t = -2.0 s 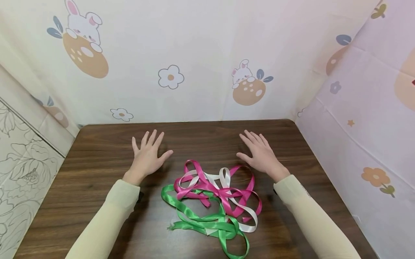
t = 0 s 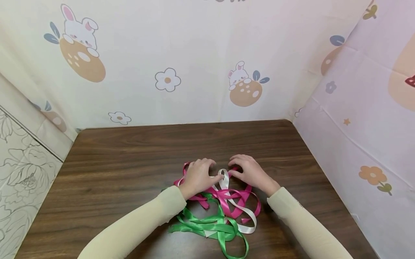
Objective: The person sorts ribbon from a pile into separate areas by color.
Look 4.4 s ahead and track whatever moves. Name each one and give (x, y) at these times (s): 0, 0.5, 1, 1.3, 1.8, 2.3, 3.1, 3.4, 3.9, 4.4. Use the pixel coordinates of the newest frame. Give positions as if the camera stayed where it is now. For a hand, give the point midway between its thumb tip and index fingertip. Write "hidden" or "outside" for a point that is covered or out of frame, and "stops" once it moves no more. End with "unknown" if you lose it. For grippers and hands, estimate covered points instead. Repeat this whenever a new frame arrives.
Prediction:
white satin ribbon: (224, 176) (224, 176) (223, 173) (222, 166) (220, 150) (219, 136) (208, 134) (204, 132) (199, 131) (195, 130)
left hand: (226, 172) (228, 176) (224, 178) (222, 172) (217, 152) (206, 138) (180, 133) (169, 132) (154, 133) (144, 132)
right hand: (235, 171) (233, 175) (234, 175) (235, 171) (240, 153) (247, 140) (250, 132) (253, 130) (257, 129) (259, 127)

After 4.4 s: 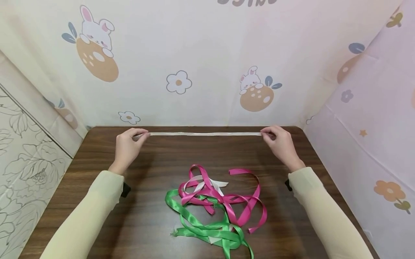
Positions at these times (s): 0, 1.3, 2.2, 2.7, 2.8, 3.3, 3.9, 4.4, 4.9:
white satin ribbon: (211, 183) (211, 183) (211, 183) (211, 183) (211, 183) (211, 183) (211, 183) (211, 183) (195, 180)
left hand: (153, 133) (158, 136) (155, 133) (157, 131) (160, 132) (172, 142) (184, 167) (193, 182) (191, 188)
right hand: (270, 133) (263, 137) (266, 136) (271, 135) (271, 136) (255, 142) (215, 159) (202, 174) (205, 180)

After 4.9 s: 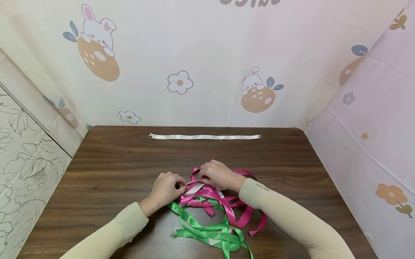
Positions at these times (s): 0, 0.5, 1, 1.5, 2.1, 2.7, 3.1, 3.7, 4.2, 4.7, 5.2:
white satin ribbon: (196, 182) (195, 178) (199, 164) (206, 153) (208, 145) (209, 142) (206, 140) (207, 139) (207, 138) (208, 139) (208, 142)
left hand: (191, 189) (188, 182) (185, 166) (182, 154) (170, 152) (160, 146) (153, 142) (149, 139) (149, 137) (152, 137) (155, 139)
right hand: (205, 181) (208, 178) (214, 164) (226, 151) (248, 141) (258, 138) (264, 139) (271, 139) (278, 140) (278, 140) (274, 142)

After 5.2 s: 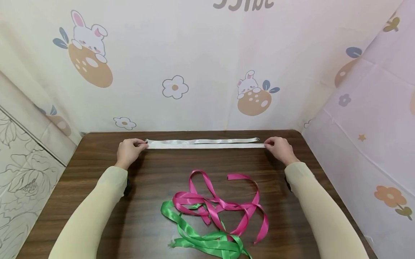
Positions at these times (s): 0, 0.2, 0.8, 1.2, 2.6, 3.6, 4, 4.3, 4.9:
left hand: (151, 145) (151, 145) (151, 146) (149, 144) (149, 138) (175, 149) (186, 158) (193, 165) (200, 174)
right hand: (272, 145) (270, 145) (269, 145) (271, 144) (277, 139) (253, 150) (241, 157) (232, 161) (223, 167)

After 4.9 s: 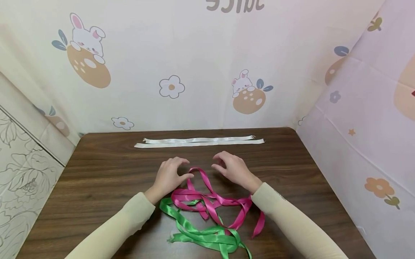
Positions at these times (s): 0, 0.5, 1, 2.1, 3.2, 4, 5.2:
pink satin ribbon: (201, 171) (201, 171) (198, 169) (202, 154) (204, 147) (204, 146) (204, 151)
left hand: (197, 171) (198, 175) (198, 175) (189, 158) (164, 150) (148, 149) (144, 151)
right hand: (219, 164) (214, 169) (209, 173) (226, 156) (257, 145) (276, 143) (278, 150)

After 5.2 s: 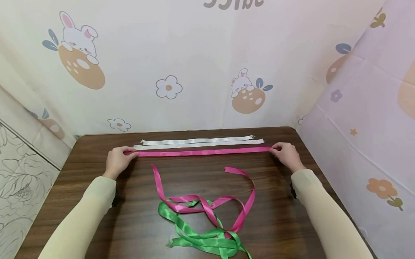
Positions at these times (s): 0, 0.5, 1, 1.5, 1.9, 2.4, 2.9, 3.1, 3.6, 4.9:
pink satin ribbon: (214, 219) (214, 219) (214, 219) (214, 219) (214, 219) (214, 219) (214, 219) (214, 219) (214, 219) (210, 195)
left hand: (141, 153) (141, 154) (139, 154) (137, 153) (142, 151) (163, 157) (185, 175) (194, 183) (207, 199) (210, 194)
right hand: (278, 150) (276, 151) (276, 150) (283, 148) (282, 143) (260, 150) (233, 172) (226, 182) (217, 200) (217, 198)

